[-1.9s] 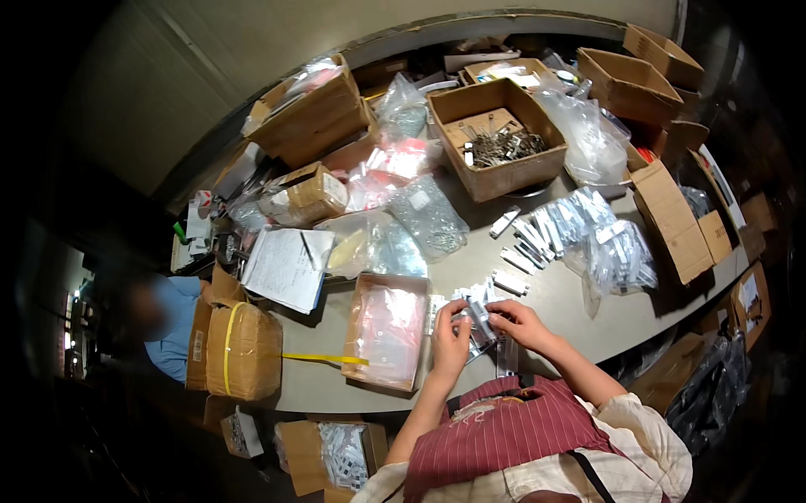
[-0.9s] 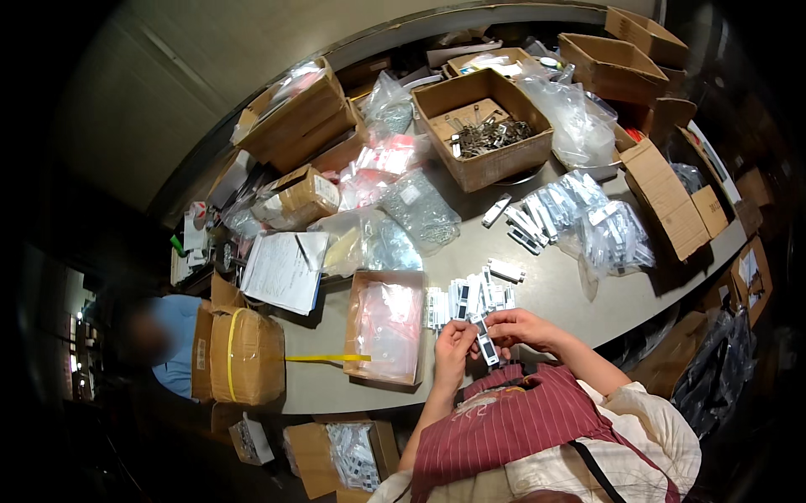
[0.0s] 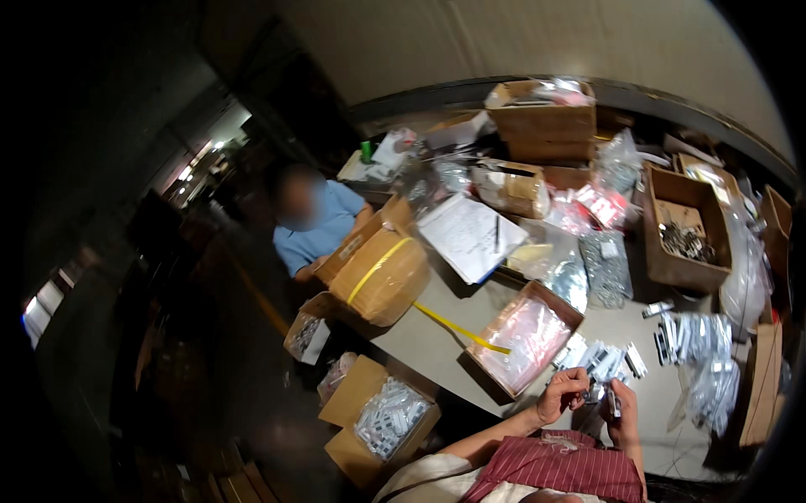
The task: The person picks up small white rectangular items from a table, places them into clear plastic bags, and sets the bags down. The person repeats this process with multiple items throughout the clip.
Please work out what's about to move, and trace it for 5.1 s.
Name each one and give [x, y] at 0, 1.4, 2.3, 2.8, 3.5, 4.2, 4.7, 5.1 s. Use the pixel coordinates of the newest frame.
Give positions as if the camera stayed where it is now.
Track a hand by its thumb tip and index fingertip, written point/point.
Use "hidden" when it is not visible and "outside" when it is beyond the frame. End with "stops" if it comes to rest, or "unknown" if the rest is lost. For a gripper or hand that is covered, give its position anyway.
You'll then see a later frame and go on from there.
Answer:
white rectangular latch: hidden hidden [667, 327] [655, 369] [623, 401] [620, 392] [617, 395] [634, 387]
left hand: [583, 381]/[577, 389] [601, 419]/[592, 427] [577, 409]/[579, 419] [592, 387]/[593, 389] [622, 395]/[605, 396] [601, 360]/[606, 371] [617, 381]/[598, 383] [598, 366]/[603, 370]
right hand: [616, 383]/[610, 391] [605, 393]/[608, 394] [660, 334]/[671, 331] [664, 359]/[649, 365] [632, 386]/[618, 397] [631, 384]/[617, 388] [626, 385]/[609, 387] [647, 382]/[635, 381]

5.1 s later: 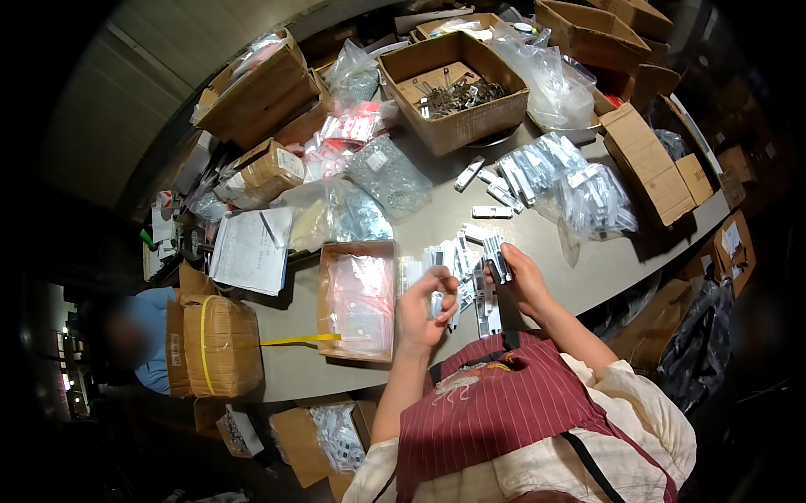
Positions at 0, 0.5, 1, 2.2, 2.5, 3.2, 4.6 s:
white rectangular latch: [497, 259] [479, 271] [487, 265] [470, 285] [474, 300] [469, 309] [488, 259]
left hand: [437, 275]/[445, 275] [478, 288]/[477, 302] [441, 308]/[445, 322] [460, 299]/[456, 297] [467, 315]/[462, 305] [457, 314]/[463, 318] [282, 255]/[283, 245]
right hand: [507, 245]/[493, 253] [487, 265]/[474, 262] [495, 258]/[485, 249] [473, 293]/[473, 271] [475, 311]/[467, 287] [469, 308]/[459, 295] [503, 231]/[500, 217]

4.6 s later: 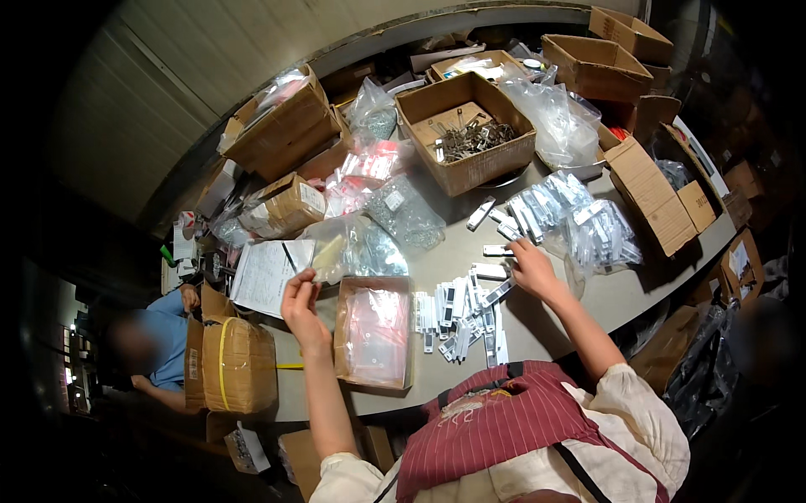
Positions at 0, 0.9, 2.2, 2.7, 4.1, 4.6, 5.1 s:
white rectangular latch: [499, 250] [500, 334] [478, 325] [482, 318] hidden hidden hidden
white rectangular latch: [480, 213] [480, 213] [480, 213] [480, 213] [461, 232] [463, 327] [482, 339]
left hand: [306, 282]/[308, 273] [479, 323]/[478, 338] [489, 330]/[479, 344] [480, 364]/[480, 380] [452, 327]/[462, 324] [458, 318]/[449, 323] [471, 323]/[460, 323]
right hand: [514, 268]/[511, 254] [491, 323]/[491, 336] [483, 315]/[485, 318] [482, 314]/[490, 321] [463, 237]/[462, 233] [470, 332]/[458, 328] [476, 308]/[475, 343]

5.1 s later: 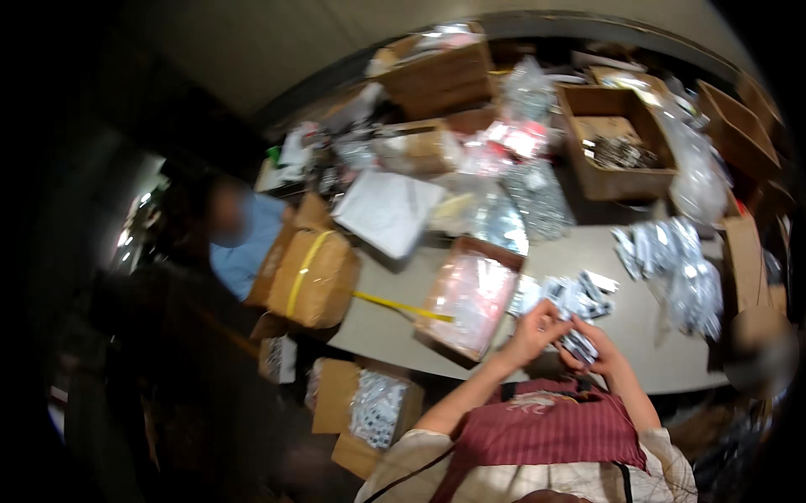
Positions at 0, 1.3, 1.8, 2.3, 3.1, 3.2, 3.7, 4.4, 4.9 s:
white rectangular latch: [579, 345] [580, 317] [573, 308] [572, 308] [570, 316] [568, 320] [592, 301] [571, 324] [571, 335]
left hand: [567, 326]/[556, 322] [566, 330]/[572, 355] [555, 320]/[555, 342] [553, 313]/[560, 325] [556, 323]/[549, 353] [554, 323]/[551, 348] [539, 342]/[556, 345] [566, 348]/[549, 345] [557, 361]/[552, 369]
right hand: [576, 314]/[561, 347] [602, 289]/[583, 304] [587, 304]/[579, 298] [586, 307]/[580, 302] [582, 317]/[574, 309] [580, 318]/[574, 307] [603, 302]/[597, 288] [570, 331]/[574, 313] [570, 321]/[570, 330]

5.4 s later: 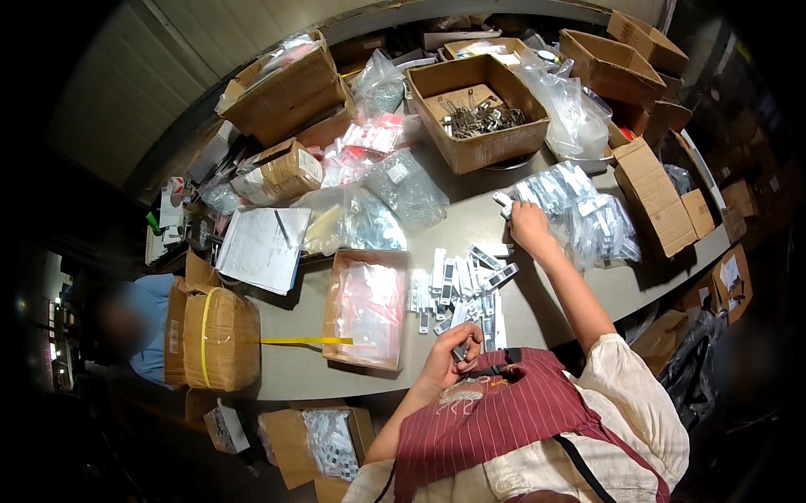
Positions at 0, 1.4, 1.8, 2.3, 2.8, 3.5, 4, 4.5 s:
white rectangular latch: [509, 211] [490, 305] [484, 318] [500, 276] hidden hidden hidden hidden
white rectangular latch: [504, 200] [504, 200] [504, 200] [503, 199] [483, 283] [478, 302] [483, 299] [480, 311]
left hand: [464, 326]/[475, 338] [459, 313]/[461, 324] [468, 311]/[467, 324] [462, 313]/[469, 322] [458, 296]/[465, 303] [463, 315]/[463, 312] [494, 310]/[494, 325] [493, 321]/[490, 336]
right hand: [513, 222]/[514, 212] [489, 288]/[488, 305] [475, 297]/[471, 308] [502, 208]/[508, 199] [490, 263]/[483, 277] [483, 285]/[485, 300] [489, 275]/[479, 292] [476, 290]/[472, 307]

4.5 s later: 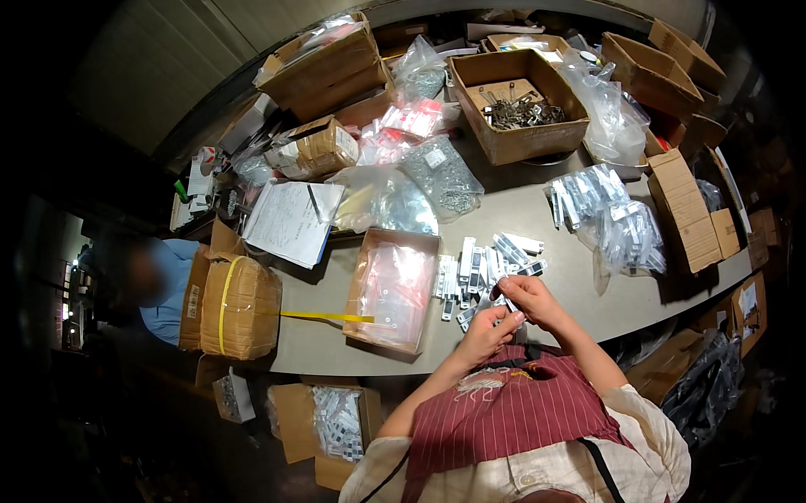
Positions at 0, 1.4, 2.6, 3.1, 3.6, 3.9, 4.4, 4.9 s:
white rectangular latch: [508, 302] [506, 262] [529, 271] stops
white rectangular latch: hidden hidden [563, 229] [522, 321] [530, 331] [539, 299] [525, 292] [553, 272]
left hand: [518, 314]/[513, 329] [446, 282]/[447, 290] [336, 199]/[338, 190] [520, 294]/[507, 290] [509, 317]/[502, 312] [488, 306]/[487, 315] [527, 315]/[520, 338] [522, 336]/[533, 348]
right hand: [504, 281]/[498, 298] [508, 254]/[493, 267] [564, 247]/[566, 233] [529, 317]/[517, 318] [518, 307]/[511, 321] [536, 281]/[530, 304] [524, 292]/[514, 294] [544, 241]/[559, 249]

